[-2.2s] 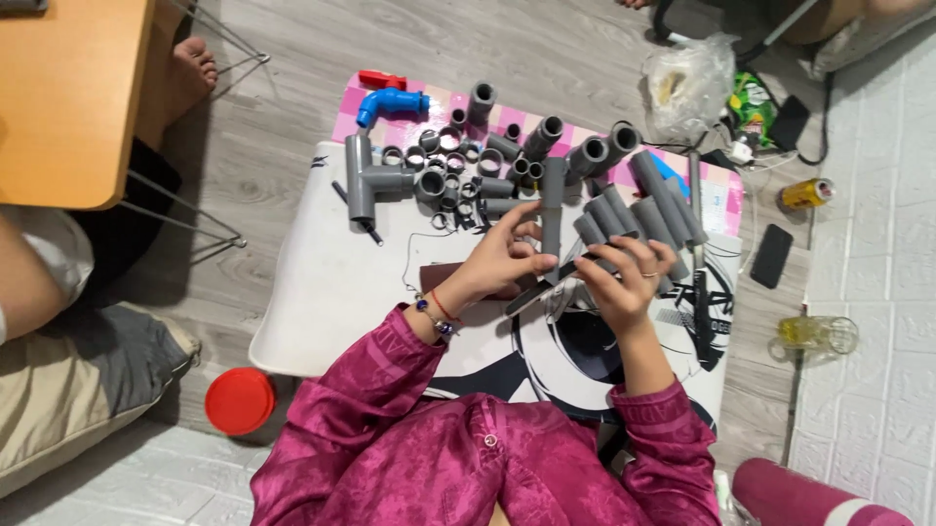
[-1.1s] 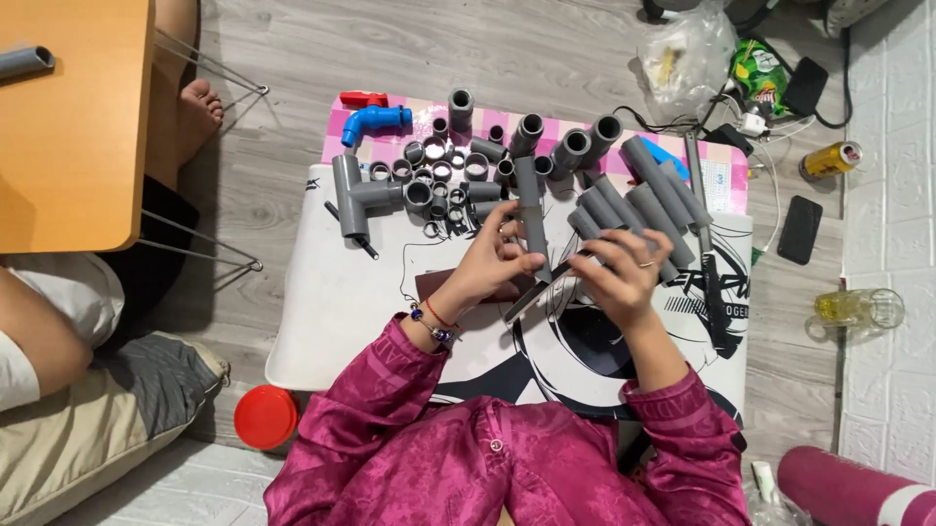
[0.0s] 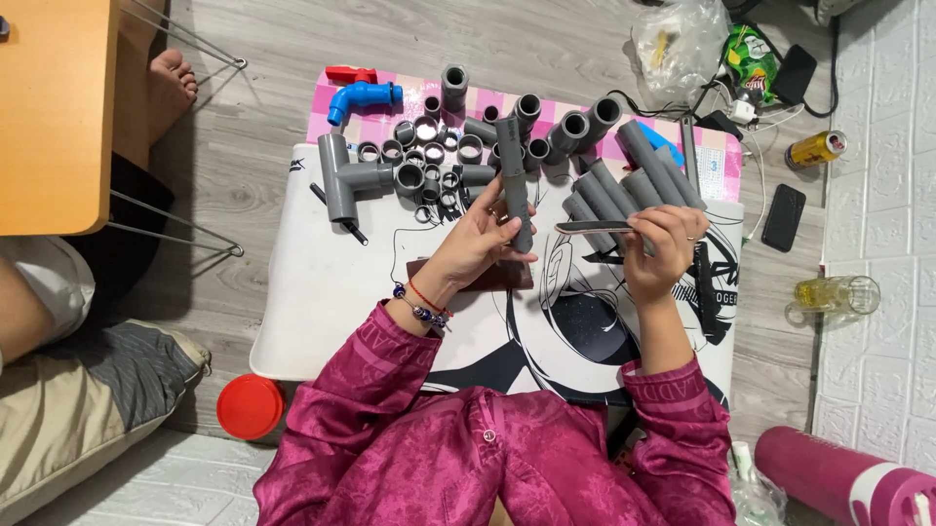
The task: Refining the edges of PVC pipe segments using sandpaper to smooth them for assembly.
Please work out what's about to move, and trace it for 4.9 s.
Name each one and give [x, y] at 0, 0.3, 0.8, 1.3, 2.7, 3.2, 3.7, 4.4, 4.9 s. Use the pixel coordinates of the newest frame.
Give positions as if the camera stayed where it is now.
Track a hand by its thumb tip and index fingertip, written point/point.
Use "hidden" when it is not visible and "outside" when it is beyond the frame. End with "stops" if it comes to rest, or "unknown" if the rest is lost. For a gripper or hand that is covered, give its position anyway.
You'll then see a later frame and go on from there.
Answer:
grey PVC pipe segment: [515, 184] [514, 183] [509, 186] [520, 209] [528, 199] [525, 181] [521, 185] stops
long black sanding file: [607, 226] [607, 226] [579, 247] [548, 270] [591, 246] [698, 203] [610, 225] [615, 243] [621, 248]
left hand: [519, 221]/[512, 170] [518, 221]/[510, 169] [522, 222]/[522, 179] [536, 241]/[537, 209] [534, 238]/[532, 206] [520, 222]/[533, 191] [520, 223]/[532, 191] [519, 219]/[527, 183] [520, 221]/[526, 184]
right hand: [622, 229]/[628, 216] [618, 229]/[627, 215] [591, 246]/[597, 234] [569, 256]/[576, 239] [597, 246]/[603, 235] [699, 210]/[699, 210] [619, 229]/[632, 218] [622, 250]/[631, 232] [621, 253]/[624, 238]

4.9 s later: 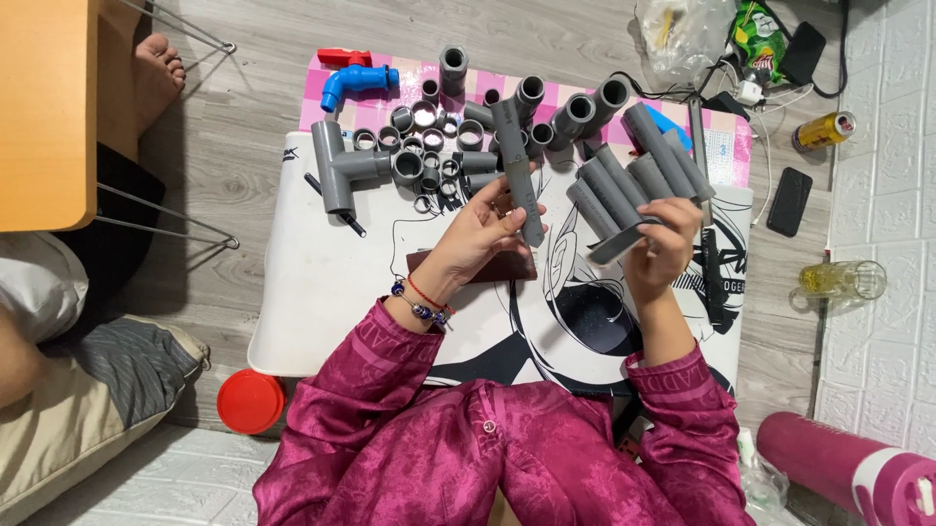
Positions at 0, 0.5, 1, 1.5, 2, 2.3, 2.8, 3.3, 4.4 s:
grey PVC pipe segment: [518, 172] [527, 196] [512, 185] [531, 188] [532, 188] [506, 158] [517, 162] [522, 176] [521, 186]
long black sanding file: [629, 238] [546, 261] [637, 237] [573, 248] [563, 253] [704, 199] [563, 251] [561, 250] [618, 261]
left hand: [524, 211]/[530, 172] [544, 233]/[543, 191] [537, 217]/[525, 179] [540, 230]/[534, 198] [546, 232]/[539, 195] [508, 200]/[518, 163] [512, 196]/[527, 166] [532, 217]/[536, 174] [542, 230]/[529, 188]
right hand: [630, 243]/[632, 228] [570, 247]/[573, 241] [628, 207]/[628, 222] [587, 249]/[590, 234] [586, 238]/[593, 239] [706, 196]/[703, 202] [576, 250]/[578, 238] [573, 251]/[576, 238] [560, 270]/[600, 236]

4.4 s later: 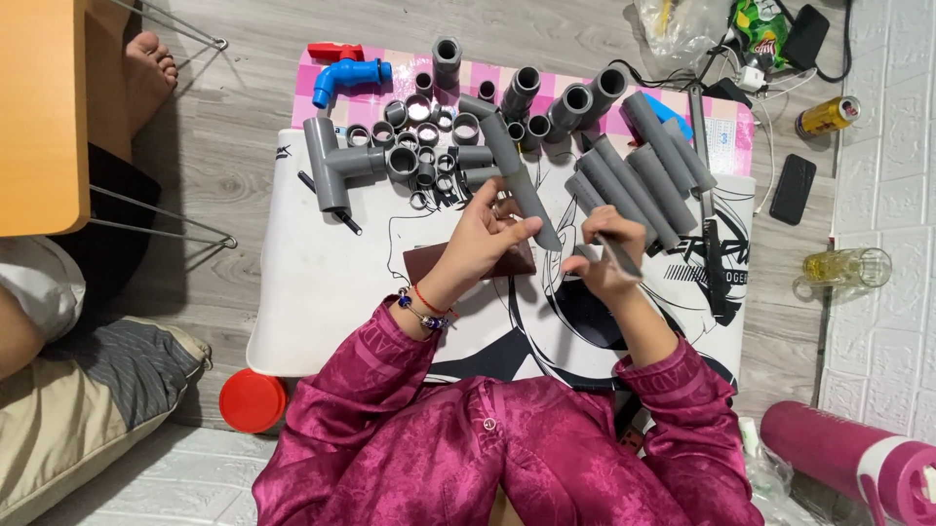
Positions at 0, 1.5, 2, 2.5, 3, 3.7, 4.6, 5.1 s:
grey PVC pipe segment: [518, 180] [520, 165] [521, 174] [522, 183] [517, 175] [511, 200] [494, 185] [520, 198]
long black sanding file: [617, 254] [616, 224] [627, 226] [601, 219] [609, 223] [617, 239] [633, 205] [615, 209]
left hand: [539, 224]/[526, 182] [517, 201]/[537, 171] [528, 211]/[541, 173] [539, 219]/[547, 179] [536, 212]/[537, 174] [545, 221]/[531, 194] [524, 205]/[496, 150] [536, 225]/[511, 155]
right hand: [558, 264]/[598, 229] [619, 232]/[611, 211] [575, 238]/[567, 244] [559, 245]/[552, 246] [562, 241]/[562, 239] [561, 235]/[554, 242] [597, 219]/[574, 213] [566, 234]/[568, 243]

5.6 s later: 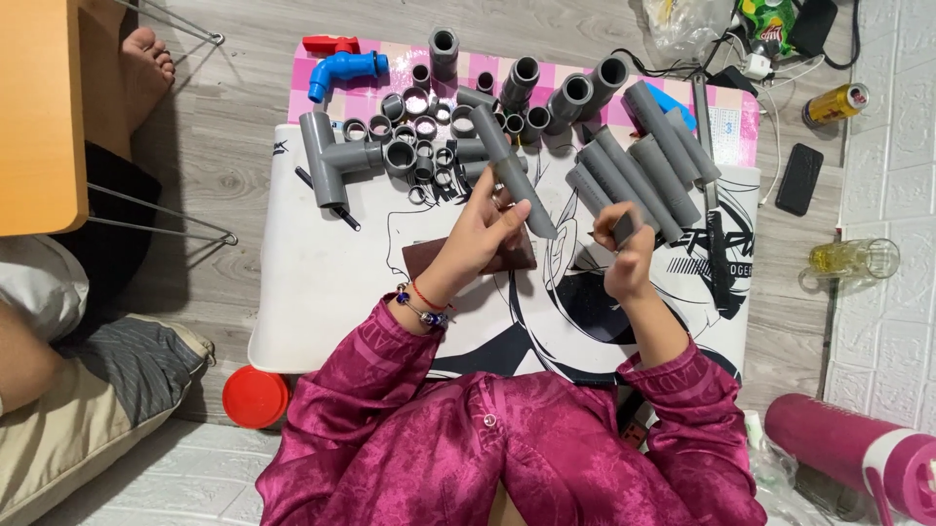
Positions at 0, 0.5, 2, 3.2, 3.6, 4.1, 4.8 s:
grey PVC pipe segment: [512, 172] [521, 187] [525, 199] [508, 166] [537, 182] [530, 174] [556, 206]
long black sanding file: [623, 228] [577, 241] [560, 259] [625, 226] [611, 237] [615, 221] [588, 216]
left hand: [525, 208]/[506, 151] [543, 226]/[521, 148] [546, 234]/[538, 170] [513, 202]/[516, 150] [536, 223]/[530, 160] [530, 214]/[518, 155] [536, 232]/[554, 182]
right hand: [637, 257]/[593, 229] [580, 242]/[582, 221] [568, 242]/[579, 238] [633, 209]/[634, 211] [606, 231]/[603, 236] [635, 205]/[633, 215] [600, 221]/[587, 194]

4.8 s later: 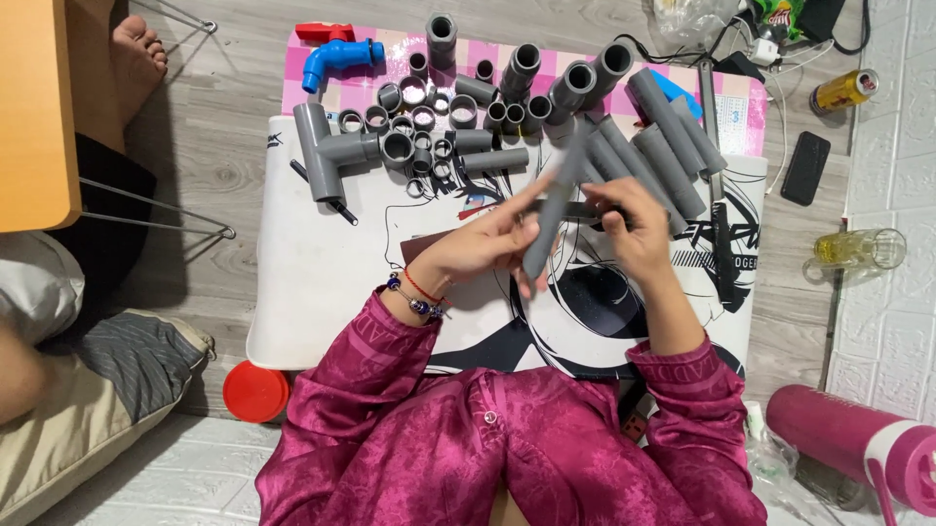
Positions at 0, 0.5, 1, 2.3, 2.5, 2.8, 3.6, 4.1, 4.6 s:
grey PVC pipe segment: [556, 200] [593, 224] [589, 230] [577, 255] [555, 274] [558, 273] [597, 220] [571, 263] [566, 264]
left hand: [535, 227]/[554, 176] [548, 278]/[580, 233] [541, 266]/[580, 243] [505, 260]/[487, 235] stops
right hand: [601, 215]/[587, 187] [606, 218]/[580, 214] [603, 220]/[571, 223] [547, 251]/[557, 243] [532, 257]/[540, 257] [532, 259]/[539, 260] [584, 217]/[567, 202] [526, 248]/[534, 239] [526, 245]/[531, 236]

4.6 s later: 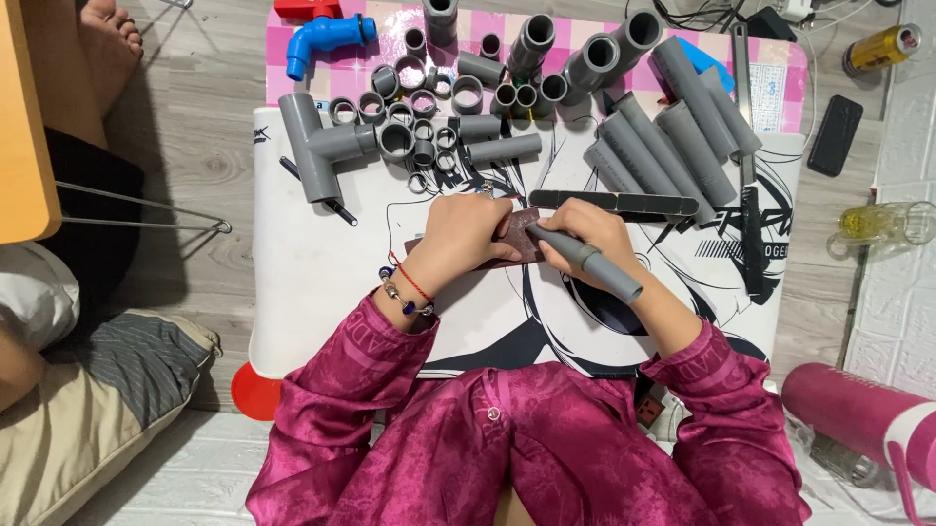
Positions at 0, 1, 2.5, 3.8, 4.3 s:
grey PVC pipe segment: [585, 262] [591, 257] [595, 258] [651, 225] [620, 227]
left hand: [517, 256]/[496, 234] [516, 257]/[496, 234] [516, 256]/[498, 234] [532, 263]/[510, 231] [573, 292]/[555, 256]
right hand: [540, 241]/[546, 231] [541, 241]/[554, 240] [540, 250]/[556, 246] [582, 230]/[586, 228] [576, 239]/[569, 250]

